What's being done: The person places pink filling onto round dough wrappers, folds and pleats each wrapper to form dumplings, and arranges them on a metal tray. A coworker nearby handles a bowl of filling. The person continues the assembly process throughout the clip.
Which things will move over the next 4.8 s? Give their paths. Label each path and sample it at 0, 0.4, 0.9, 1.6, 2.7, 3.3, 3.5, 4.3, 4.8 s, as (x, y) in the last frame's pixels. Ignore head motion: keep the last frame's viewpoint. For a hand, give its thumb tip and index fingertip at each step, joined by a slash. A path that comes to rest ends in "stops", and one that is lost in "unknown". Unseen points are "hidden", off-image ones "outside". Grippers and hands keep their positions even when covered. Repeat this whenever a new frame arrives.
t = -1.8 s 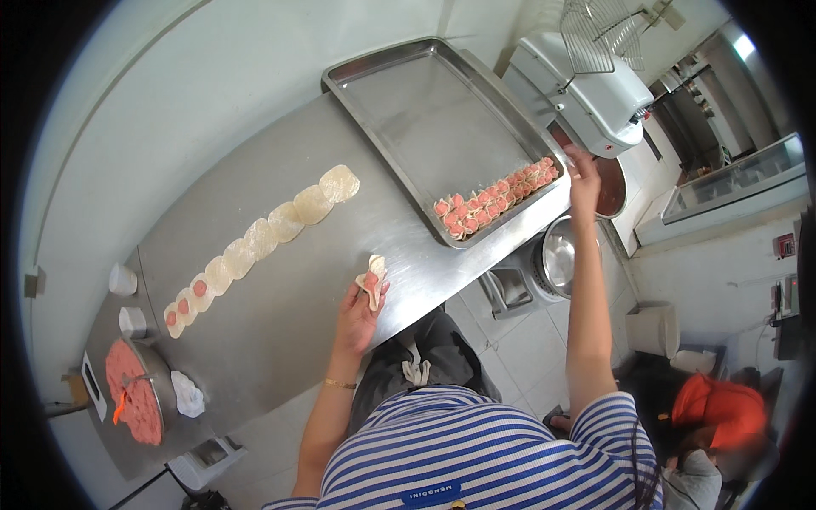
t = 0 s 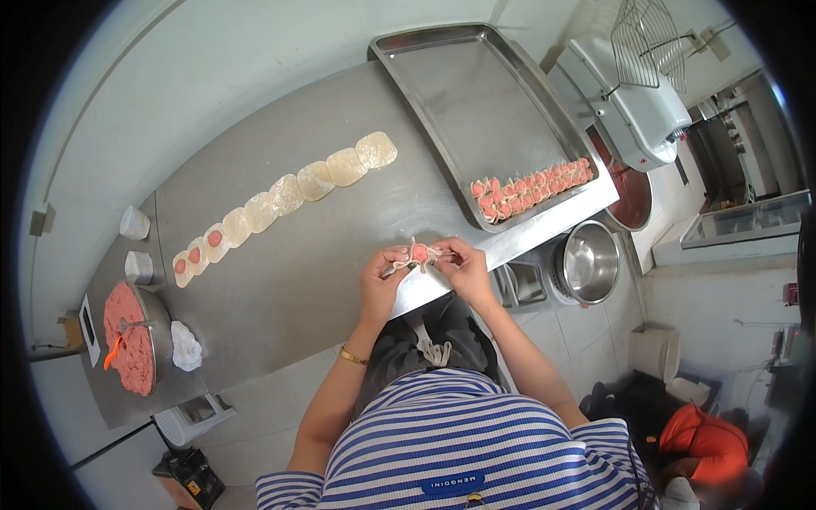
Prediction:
dough wrapper with pink filling: (420, 254) (419, 268) (423, 276) (422, 275) (402, 266) (432, 262) (490, 200) (494, 176) (499, 181)
dough wrapper with pink filling: (181, 266) (181, 266) (181, 266) (181, 266) (181, 266) (181, 266) (181, 266) (189, 272) (197, 272)
left hand: (410, 268)/(403, 257) (414, 282)/(409, 268) (424, 288)/(418, 269) (423, 284)/(412, 271) (396, 271)/(390, 263) (188, 280)/(188, 293) (187, 277)/(185, 286) (197, 292)/(196, 300) (198, 299)/(198, 301)
right hand: (434, 265)/(430, 248) (433, 271)/(427, 257) (436, 282)/(426, 267) (429, 282)/(420, 263) (426, 285)/(408, 260) (437, 273)/(425, 245) (487, 212)/(478, 189) (501, 183)/(489, 178) (505, 185)/(490, 181)

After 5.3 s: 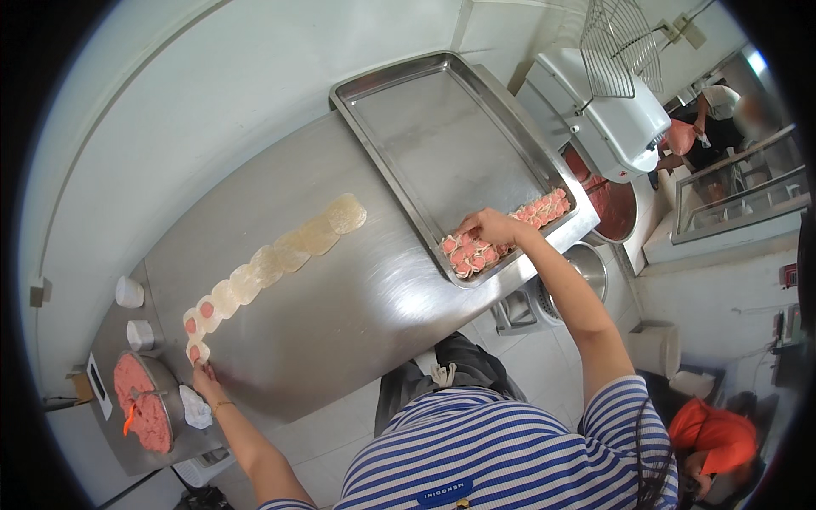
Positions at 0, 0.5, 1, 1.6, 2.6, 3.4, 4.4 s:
dough wrapper with pink filling: (196, 353) (192, 360) (319, 340) (384, 337) (387, 332) (379, 326) (397, 338)
left hand: (196, 359)/(198, 359) (191, 361)/(190, 351) (311, 329)/(318, 309) (374, 327)/(375, 316) (387, 332)/(383, 314) (375, 328)/(373, 320) (396, 336)/(388, 327)
right hand: (474, 234)/(455, 234) (477, 223)/(463, 212) (364, 309)/(353, 307) (401, 316)/(396, 315) (407, 323)/(398, 312) (400, 330)/(395, 310) (410, 331)/(399, 317)

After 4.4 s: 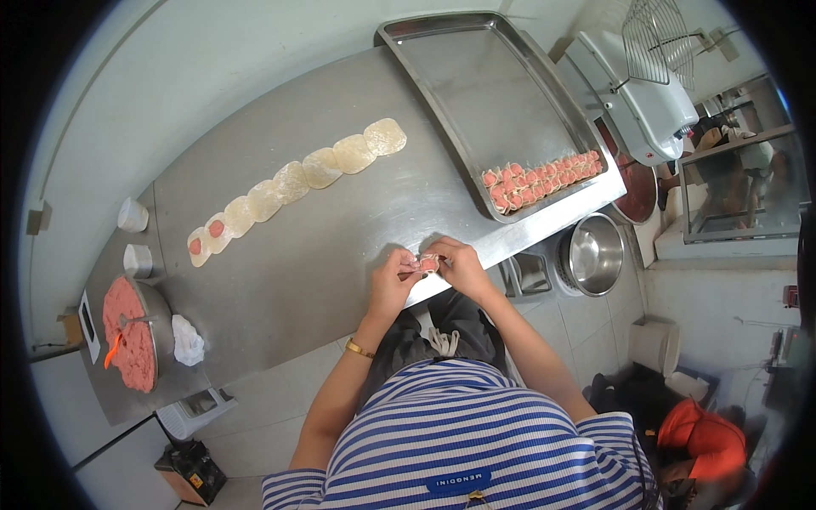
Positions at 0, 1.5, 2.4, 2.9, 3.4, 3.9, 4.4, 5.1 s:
right hand: (436, 266)/(426, 249) (442, 270)/(429, 255) (448, 276)/(441, 266) (439, 272)/(437, 258) (442, 275)/(436, 254) (438, 271)/(434, 253) (442, 270)/(438, 250) (445, 271)/(429, 245)

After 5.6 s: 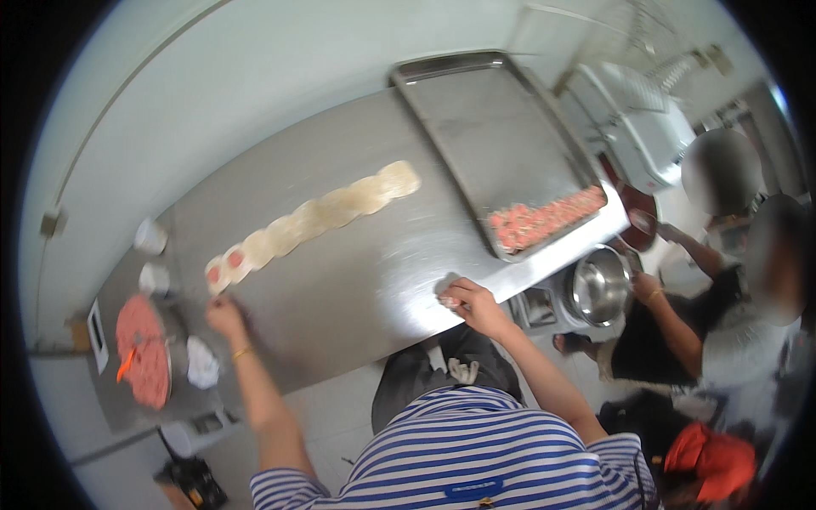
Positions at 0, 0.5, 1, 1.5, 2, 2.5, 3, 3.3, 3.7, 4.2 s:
dough wrapper with pink filling: (450, 298) (536, 190) (528, 209) (525, 209) (532, 207) stops
dough wrapper with pink filling: (216, 274) (216, 276) (234, 299) (234, 304) (246, 295) (412, 278) (439, 291) (444, 282) stops
left hand: (220, 294)/(218, 298) (214, 288)/(210, 295) (230, 317)/(226, 325) (228, 322)/(226, 323) (232, 316)/(235, 305) (383, 286)/(393, 270) (415, 291)/(419, 277) (414, 279)/(408, 270) (433, 297)/(423, 291) (419, 289)/(414, 273)
right hand: (455, 307)/(445, 293) (535, 199)/(526, 187) (531, 215)/(517, 207) (532, 211)/(515, 208) (536, 186)/(526, 172) (432, 267)/(421, 266) (444, 280)/(438, 274) (454, 268)/(452, 267) (455, 274)/(454, 272) (454, 283)/(447, 273)

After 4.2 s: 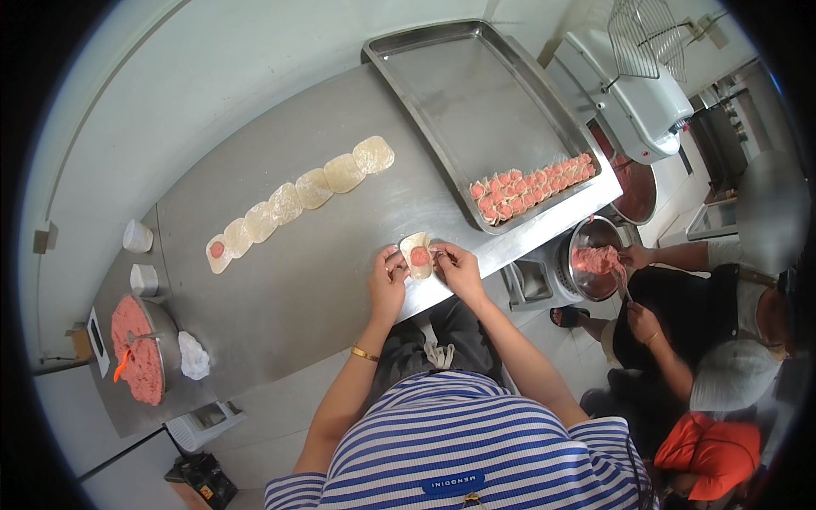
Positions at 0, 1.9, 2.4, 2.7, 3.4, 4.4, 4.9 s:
dough wrapper with pink filling: (418, 256) (422, 249) (412, 254) (415, 260) (429, 264) (428, 272) (423, 280)
left hand: (401, 267)/(395, 250) (402, 258)/(404, 246) (404, 266)/(402, 262) (405, 274)/(406, 267) (415, 272)/(414, 262) (415, 284)/(413, 276) (407, 285)/(407, 274)
right hand: (437, 260)/(430, 249) (443, 264)/(435, 246) (422, 272)/(422, 246) (424, 268)/(425, 249) (441, 273)/(447, 256) (447, 285)/(446, 270) (434, 296)/(435, 277)

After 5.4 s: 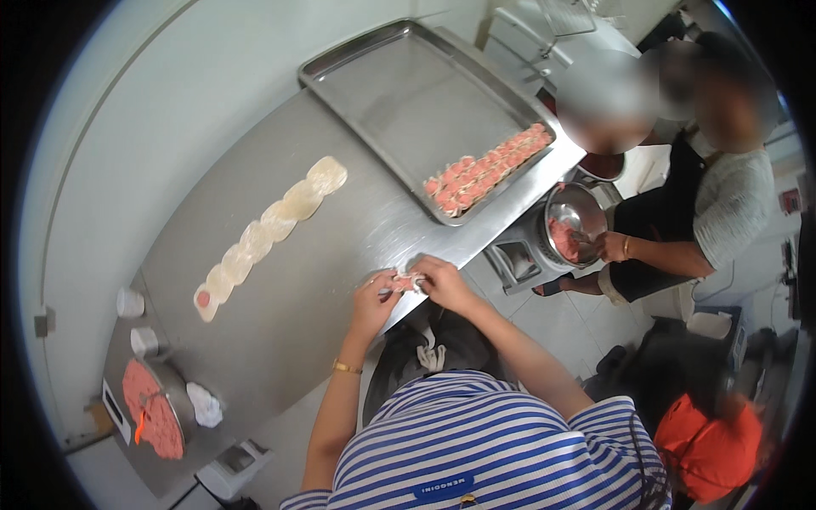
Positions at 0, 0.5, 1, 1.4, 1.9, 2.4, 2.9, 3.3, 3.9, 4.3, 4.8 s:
left hand: (397, 291)/(394, 286) (404, 292)/(398, 285) (409, 290)/(403, 275) (413, 286)/(406, 273) (410, 289)/(403, 279) (411, 286)/(402, 278) (411, 286)/(403, 276) (412, 288)/(402, 279) (411, 289)/(400, 277) (400, 288)/(392, 276) (217, 321)/(216, 326)

